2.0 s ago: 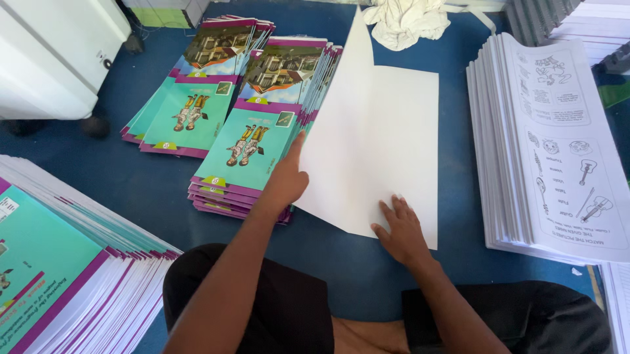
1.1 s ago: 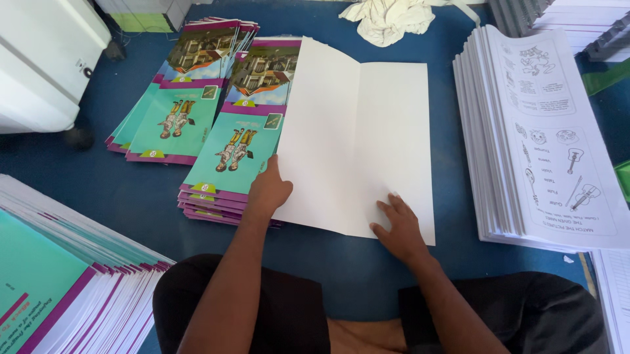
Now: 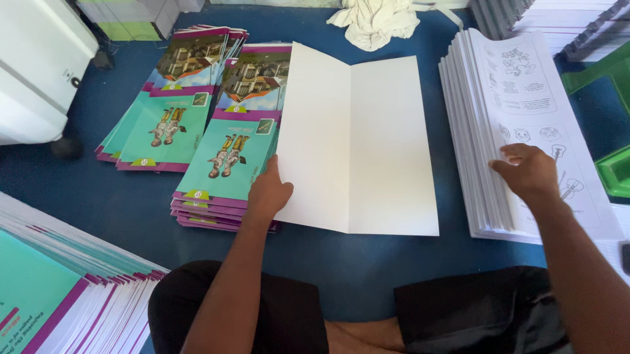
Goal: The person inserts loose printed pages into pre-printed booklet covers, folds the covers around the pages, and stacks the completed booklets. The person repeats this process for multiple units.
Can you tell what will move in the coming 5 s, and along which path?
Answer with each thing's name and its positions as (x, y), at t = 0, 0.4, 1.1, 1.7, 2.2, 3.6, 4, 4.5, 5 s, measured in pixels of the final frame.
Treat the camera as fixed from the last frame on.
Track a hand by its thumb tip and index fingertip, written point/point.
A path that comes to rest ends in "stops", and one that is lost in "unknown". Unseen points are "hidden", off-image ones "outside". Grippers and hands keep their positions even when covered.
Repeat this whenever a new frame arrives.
teal and purple booklet cover: (350, 144) (351, 142) (353, 144) (355, 143) (356, 144) (352, 145) (354, 146) (347, 144) (325, 140)
folded bundle of printed pages: (532, 128) (530, 128) (532, 135) (524, 138) (501, 139) (501, 138) (504, 140) (451, 133) (393, 140)
left hand: (287, 186)/(270, 155) (288, 185)/(272, 154) (288, 185)/(274, 152) (289, 184)/(274, 153) (290, 184)/(275, 152) (288, 183)/(276, 150) (289, 182)/(276, 148) (290, 178)/(279, 143) (297, 179)/(289, 150)
right hand: (490, 164)/(504, 151) (494, 165)/(509, 156) (499, 170)/(508, 160) (520, 175)/(575, 176) (506, 172)/(544, 185) (524, 172)/(540, 180) (527, 168)/(534, 166) (474, 153)/(475, 147) (412, 157)/(412, 155)

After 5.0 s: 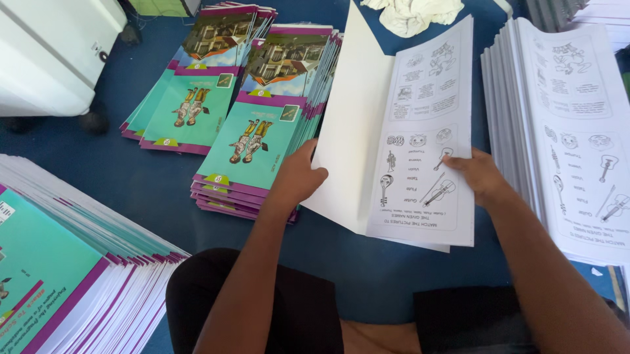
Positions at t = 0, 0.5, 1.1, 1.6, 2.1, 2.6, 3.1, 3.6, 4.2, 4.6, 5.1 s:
teal and purple booklet cover: (354, 133) (353, 130) (360, 131) (361, 132) (391, 126) (411, 139) (411, 141) (411, 140) (402, 144) (402, 149) (402, 153)
folded bundle of printed pages: (425, 138) (415, 138) (413, 140) (413, 141) (430, 150) hidden hidden hidden hidden hidden hidden
left hand: (322, 171)/(315, 141) (327, 170)/(326, 149) (346, 170)/(350, 160) (347, 171)/(352, 163) (372, 173)/(371, 184) (372, 208)/(370, 194) (371, 206)/(370, 193) (363, 191)/(348, 181) (368, 188)/(368, 184) (365, 190)/(364, 186) (365, 201)/(364, 194)
right hand: (445, 157)/(444, 154) (433, 159)/(432, 155) (431, 164)/(432, 160) (432, 163)/(432, 159) (428, 167)/(431, 165) (469, 152)/(437, 166) (433, 169)/(431, 167) (435, 170)/(430, 168) (427, 176)/(428, 171) (432, 169)/(425, 171) (424, 164)/(424, 156)

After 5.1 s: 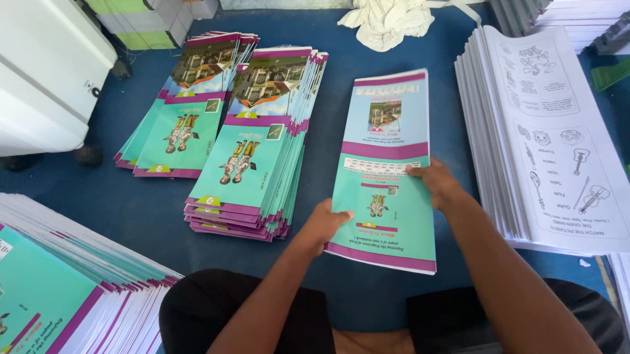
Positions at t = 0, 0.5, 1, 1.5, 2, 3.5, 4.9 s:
teal and purple booklet cover: (385, 161) (401, 127) (396, 111) (393, 102) (393, 102) (374, 95) (202, 112)
left hand: (352, 211)/(352, 204) (360, 185)/(358, 179) (350, 129)/(351, 130) (354, 119)/(353, 105) (351, 124)/(349, 110) (335, 115)/(335, 102) (168, 116)/(169, 110)
right hand: (407, 170)/(407, 162) (425, 144)/(427, 131) (426, 138)/(426, 122) (429, 124)/(430, 100) (431, 115)/(442, 94) (418, 163)/(415, 142) (297, 182)/(288, 160)

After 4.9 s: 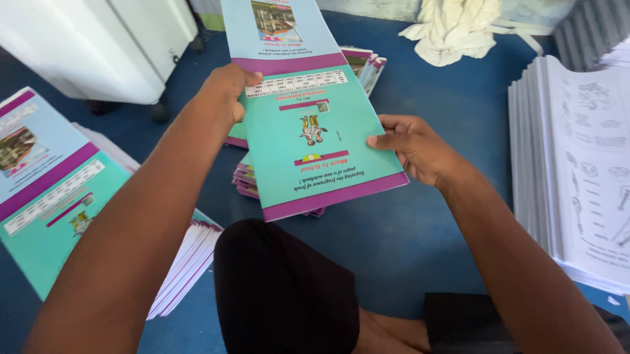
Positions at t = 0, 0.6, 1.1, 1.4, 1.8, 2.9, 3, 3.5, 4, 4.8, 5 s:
teal and purple booklet cover: (293, 74) (336, 53) (428, 70) (452, 84) (455, 92) (446, 104) (442, 99) (386, 69) (255, 49) (22, 110) outside
left hand: (258, 75)/(257, 72) (301, 68)/(301, 56) (382, 83)/(385, 71) (401, 98)/(404, 88) (402, 111)/(405, 97) (404, 112)/(406, 104) (401, 102)/(403, 93) (350, 66)/(351, 58) (216, 34)/(212, 23) outside outside
right hand: (369, 141)/(359, 125) (401, 149)/(397, 132) (467, 94)/(474, 82) (498, 77)/(515, 59) (497, 95)/(511, 71) (488, 107)/(498, 83) (476, 126)/(479, 107) (426, 166)/(421, 149) (337, 146)/(334, 133) (169, 178)/(164, 168) (147, 191)/(142, 180)

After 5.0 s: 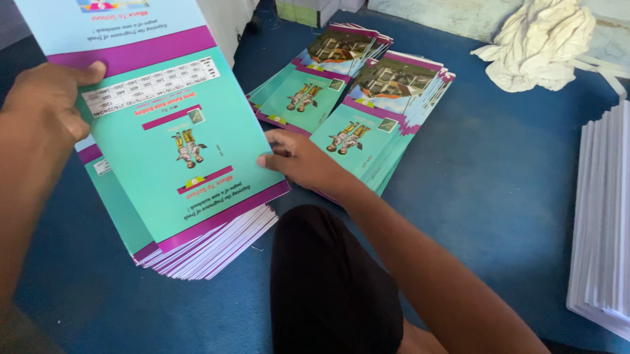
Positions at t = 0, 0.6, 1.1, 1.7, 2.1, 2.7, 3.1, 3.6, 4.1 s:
teal and purple booklet cover: (143, 74) (128, 119) (139, 134) (142, 136) (142, 139) (143, 138) (145, 137) (140, 142) (140, 142)
left hand: (94, 65)/(87, 62) (90, 119)/(84, 124) (111, 131)/(98, 137) (108, 138)/(92, 140) (109, 142)/(98, 141) (112, 142)/(101, 143) (115, 144)/(82, 147) (215, 98)/(206, 72) (355, 115)/(352, 98)
right hand: (260, 160)/(252, 149) (233, 179)/(237, 167) (234, 177)/(240, 169) (229, 177)/(235, 166) (230, 182)/(235, 166) (231, 181)/(236, 162) (237, 169)/(244, 156) (339, 143)/(340, 138) (429, 171)/(429, 165)

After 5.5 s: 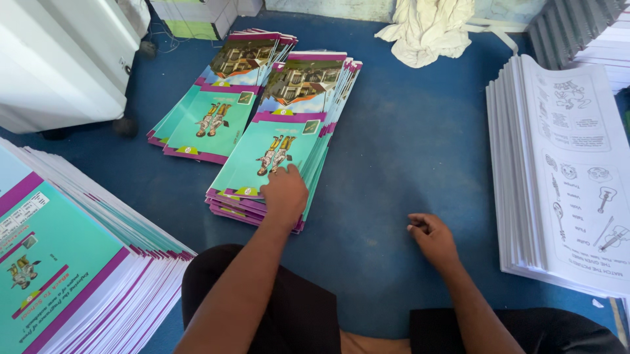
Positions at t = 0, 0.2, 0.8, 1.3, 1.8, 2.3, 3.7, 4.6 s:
teal and purple booklet cover: (285, 120) (288, 118) (338, 104) (384, 143) (388, 154) (398, 153) (411, 142) (407, 156)
left hand: (297, 183)/(289, 173) (299, 175)/(294, 155) (323, 142)/(321, 127) (343, 172)/(351, 170) (349, 200)/(352, 205) (367, 206)/(357, 195) (406, 193)/(408, 206) (367, 182)/(372, 165)
right hand: (410, 227)/(410, 216) (410, 227)/(410, 217) (410, 227)/(410, 216) (419, 222)/(416, 213) (425, 219)/(424, 211) (440, 220)/(441, 213) (427, 209)/(419, 195) (390, 225)/(398, 204)

